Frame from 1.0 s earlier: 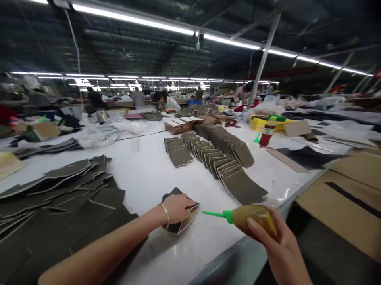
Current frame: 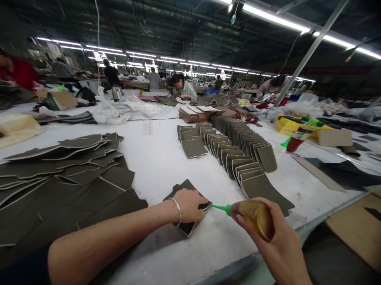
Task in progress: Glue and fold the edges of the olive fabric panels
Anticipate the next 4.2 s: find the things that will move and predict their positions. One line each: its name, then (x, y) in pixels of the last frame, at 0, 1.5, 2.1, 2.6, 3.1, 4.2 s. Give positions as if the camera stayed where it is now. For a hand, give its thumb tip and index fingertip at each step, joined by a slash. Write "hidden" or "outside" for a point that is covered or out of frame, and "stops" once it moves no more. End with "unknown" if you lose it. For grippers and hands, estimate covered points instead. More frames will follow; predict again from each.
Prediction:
amber glue bottle with green nozzle: (250, 216) (249, 226) (245, 237) (245, 242) (241, 246) (250, 230)
right hand: (240, 216)/(251, 203) (243, 225)/(250, 213) (240, 235)/(245, 224) (241, 240)/(246, 225) (240, 241)/(246, 227) (248, 226)/(255, 214)

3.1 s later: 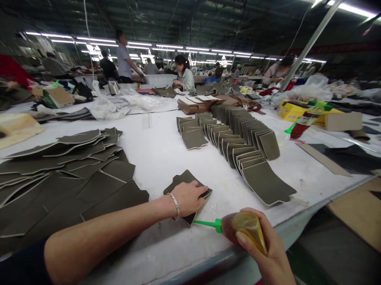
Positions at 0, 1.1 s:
amber glue bottle with green nozzle: (242, 230) (250, 215)
right hand: (241, 225)/(246, 212) (248, 211)/(256, 200)

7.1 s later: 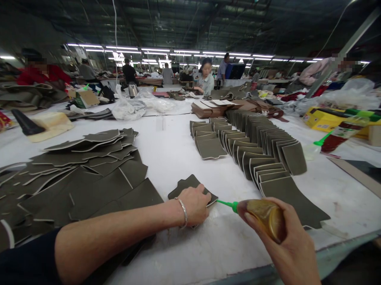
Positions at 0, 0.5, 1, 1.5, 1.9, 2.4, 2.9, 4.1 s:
amber glue bottle with green nozzle: (260, 216) (262, 219) (261, 219) (259, 225) (250, 239) (257, 237) (251, 243) (264, 224)
left hand: (206, 210)/(208, 202) (207, 209)/(210, 200) (207, 210)/(211, 199) (208, 209)/(211, 196) stops
right hand: (249, 213)/(262, 203) (254, 214)/(265, 205) (255, 215)/(266, 206) (252, 220)/(260, 213) (249, 230)/(254, 221) (250, 232)/(256, 224) (248, 236)/(252, 225) (257, 222)/(269, 212)

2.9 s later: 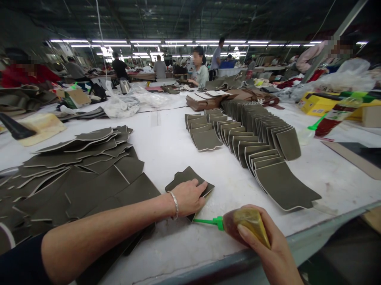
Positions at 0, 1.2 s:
amber glue bottle with green nozzle: (245, 226) (258, 207)
right hand: (242, 219)/(246, 209) (251, 206)/(262, 196)

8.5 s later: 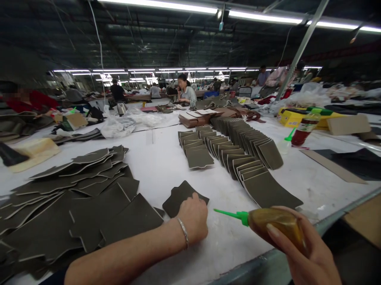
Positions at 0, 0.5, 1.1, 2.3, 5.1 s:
amber glue bottle with green nozzle: (274, 226) (247, 213) (242, 212) (238, 228) hidden
olive fabric panel: (185, 203) (185, 202) (185, 203) (186, 205) (198, 162)
left hand: (200, 223)/(199, 209) (199, 209)/(202, 208) (199, 212)/(204, 207) (199, 212)/(205, 202) (195, 167)/(194, 165)
right hand: (270, 224)/(275, 210) (237, 212)/(247, 196) (235, 211)/(245, 199) (234, 220)/(241, 212) unknown

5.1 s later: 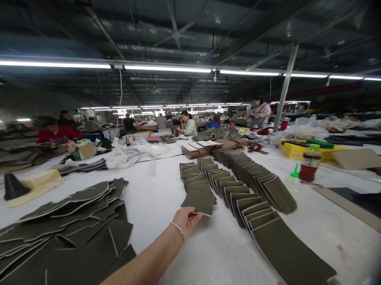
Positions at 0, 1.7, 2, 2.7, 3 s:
olive fabric panel: hidden outside outside (172, 271) (172, 270)
left hand: (196, 209)/(194, 206) outside outside (187, 281)/(189, 278) (188, 278)/(193, 276)

